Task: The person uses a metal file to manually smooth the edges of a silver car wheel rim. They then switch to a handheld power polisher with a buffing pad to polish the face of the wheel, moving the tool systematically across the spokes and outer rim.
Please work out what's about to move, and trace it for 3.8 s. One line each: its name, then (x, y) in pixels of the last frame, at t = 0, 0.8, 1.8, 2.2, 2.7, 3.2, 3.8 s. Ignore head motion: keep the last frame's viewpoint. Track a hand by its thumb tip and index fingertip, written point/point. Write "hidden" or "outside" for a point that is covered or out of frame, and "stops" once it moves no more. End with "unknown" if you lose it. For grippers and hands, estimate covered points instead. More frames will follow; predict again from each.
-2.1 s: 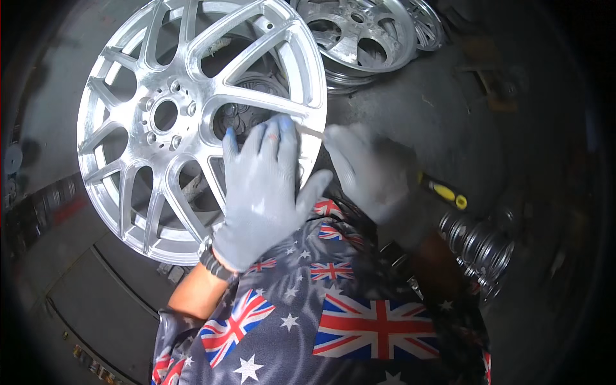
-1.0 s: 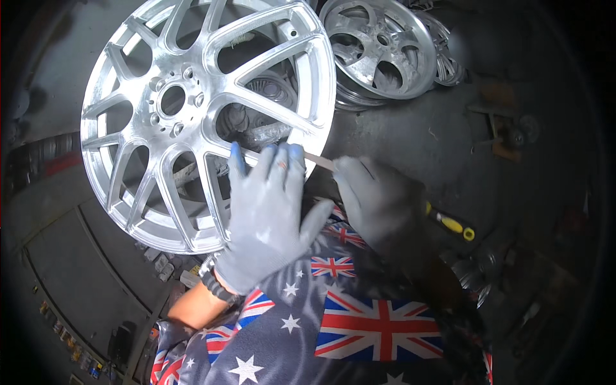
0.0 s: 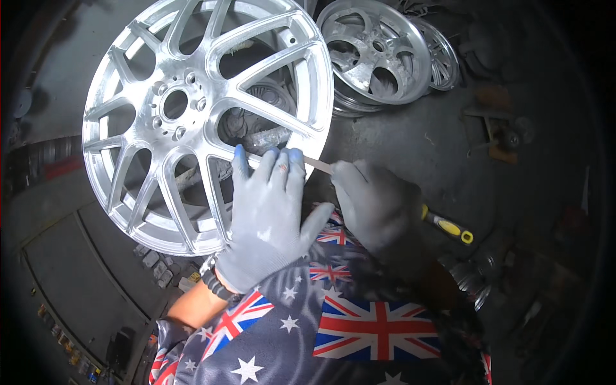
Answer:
metal file with yellow-black handle: (375, 189) (369, 172) (365, 169) (367, 163) (385, 174) (372, 140) (372, 145)
left hand: (323, 207)/(296, 154) (316, 189)/(290, 137) (310, 183)/(285, 134) (312, 186)/(288, 131) (327, 205)/(300, 153) (316, 190)/(283, 145) (315, 188)/(281, 148)
right hand: (343, 180)/(348, 180) (334, 161)/(340, 165) (328, 159)/(333, 161) (338, 156)/(329, 145) (359, 171)/(357, 167) (344, 148)/(342, 142) (339, 148)/(346, 145)

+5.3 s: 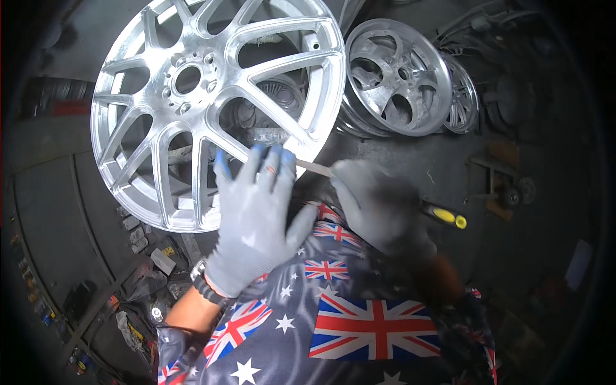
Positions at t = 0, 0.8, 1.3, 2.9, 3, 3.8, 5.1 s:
metal file with yellow-black handle: (372, 187) (371, 178) (371, 182) (368, 167) (364, 158) (360, 175) (358, 240)
left hand: (306, 208)/(287, 153) (304, 198)/(282, 147) (305, 200)/(281, 153) (297, 206)/(280, 158) (296, 200)/(278, 152) (285, 199)/(272, 149) (279, 242)/(269, 189)
right hand: (343, 179)/(345, 177) (335, 169)/(336, 168) (338, 172)/(341, 176) (335, 159)/(339, 156) (334, 157)/(337, 154) (330, 176)/(328, 174) (340, 231)/(343, 221)

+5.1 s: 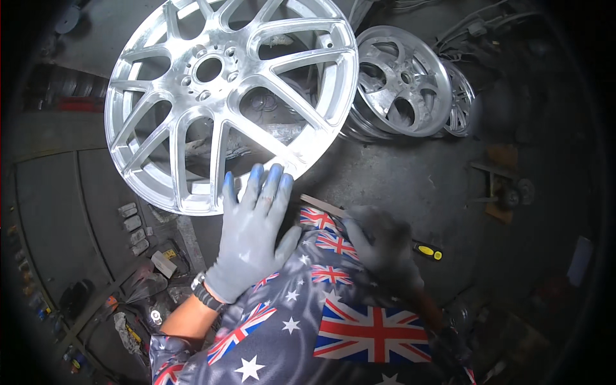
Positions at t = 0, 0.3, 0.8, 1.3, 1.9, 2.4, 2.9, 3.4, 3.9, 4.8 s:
metal file with yellow-black handle: (372, 225) (391, 203) (403, 219) (406, 207) (357, 155) (310, 205) (334, 183) (345, 182) (301, 221) (337, 270)
left hand: (294, 229)/(286, 174) (320, 201)/(322, 148) (336, 150)/(343, 98) (320, 153)/(339, 111) (366, 38)/(359, 29) (359, 42)/(355, 41) (366, 46)/(363, 42) (368, 52)/(369, 40) (366, 56)/(368, 45) (333, 149)/(355, 111)
right hand: (354, 217)/(357, 207) (383, 196)/(386, 189) (400, 211)/(400, 206) (405, 200)/(403, 194) (353, 125)/(350, 127) (315, 175)/(307, 185) (342, 153)/(339, 161) (347, 159)/(339, 170) (307, 202)/(302, 202) (361, 262)/(350, 244)

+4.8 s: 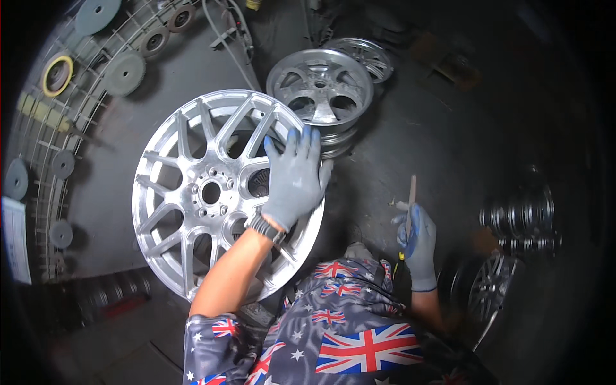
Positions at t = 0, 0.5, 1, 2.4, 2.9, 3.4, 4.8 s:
silver multi-spoke wheel rim: (223, 193) (223, 193) (223, 193) (216, 204) (213, 207) (212, 205) (219, 197)
metal file with yellow-black handle: (409, 229) (413, 180) (389, 158) (344, 146) (346, 184) (338, 182) (246, 96)
left hand: (326, 165)/(313, 133) (316, 270)/(311, 233) (248, 315)/(228, 317) (152, 258)/(154, 250) (143, 248)/(152, 244) (148, 255)/(151, 248) (242, 299)/(232, 305)
right hand: (416, 206)/(398, 206) (410, 155)/(397, 161) (384, 134)/(370, 142) (328, 128)/(325, 128) (333, 159)/(328, 161) (325, 169)/(324, 167) (221, 99)/(225, 101)

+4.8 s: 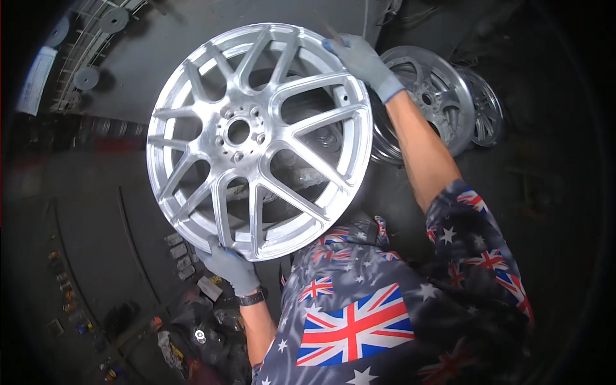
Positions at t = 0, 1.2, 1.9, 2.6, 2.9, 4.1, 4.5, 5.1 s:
silver multi-spoke wheel rim: (252, 137) (263, 123) (262, 130) (267, 123) (268, 123) (228, 153) stops
metal file with yellow-black handle: (354, 60) (404, 118) (402, 131) (403, 133) (402, 136) (322, 272) (301, 260) (295, 251)
left hand: (209, 235)/(198, 229) (294, 213)/(267, 210) (249, 229)/(246, 220) (249, 245)/(251, 240) (229, 244)/(229, 238) (241, 246)/(229, 237) (261, 256)/(252, 245) (259, 250)/(254, 241)
right hand: (327, 43)/(330, 46) (394, 84)/(390, 95) (387, 100)/(382, 95) (379, 115)/(375, 100) (379, 114)/(374, 100) (318, 271)/(309, 256) (298, 263)/(289, 250) (295, 259)/(286, 243)

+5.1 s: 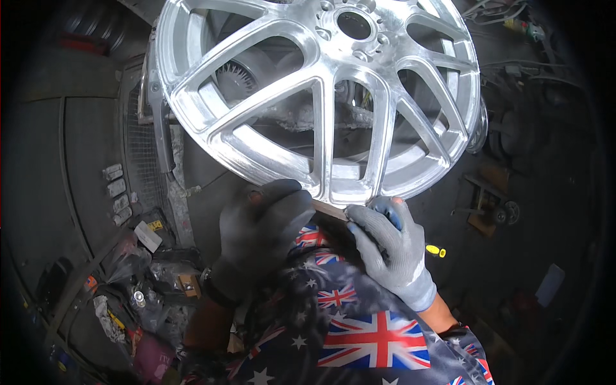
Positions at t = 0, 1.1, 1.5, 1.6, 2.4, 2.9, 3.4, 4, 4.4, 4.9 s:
silver multi-spoke wheel rim: (334, 58) (334, 58) (334, 58) (334, 58) (334, 58) (368, 39) (353, 40) (328, 54) (327, 65) (336, 70)
metal file with yellow-black handle: (366, 222) (434, 226) (468, 235) (470, 236) (482, 197) (477, 93) (451, 51) (433, 160) (420, 174) (407, 196)
left hand: (300, 214)/(304, 202) (313, 221)/(312, 196) (314, 234)/(319, 223) (292, 215)/(288, 216) (301, 183)/(296, 194) (223, 164)/(219, 146) (253, 160)/(213, 146) (150, 83)/(145, 63) (139, 99)/(135, 78) (144, 97)/(136, 71)
right hand: (359, 232)/(356, 210) (435, 213)/(434, 200) (478, 219)/(477, 207) (481, 218)/(478, 208) (489, 174)/(479, 167) (477, 69)/(469, 71) (447, 24)/(433, 25) (441, 139)/(430, 142) (436, 155)/(421, 156) (414, 182)/(403, 172)

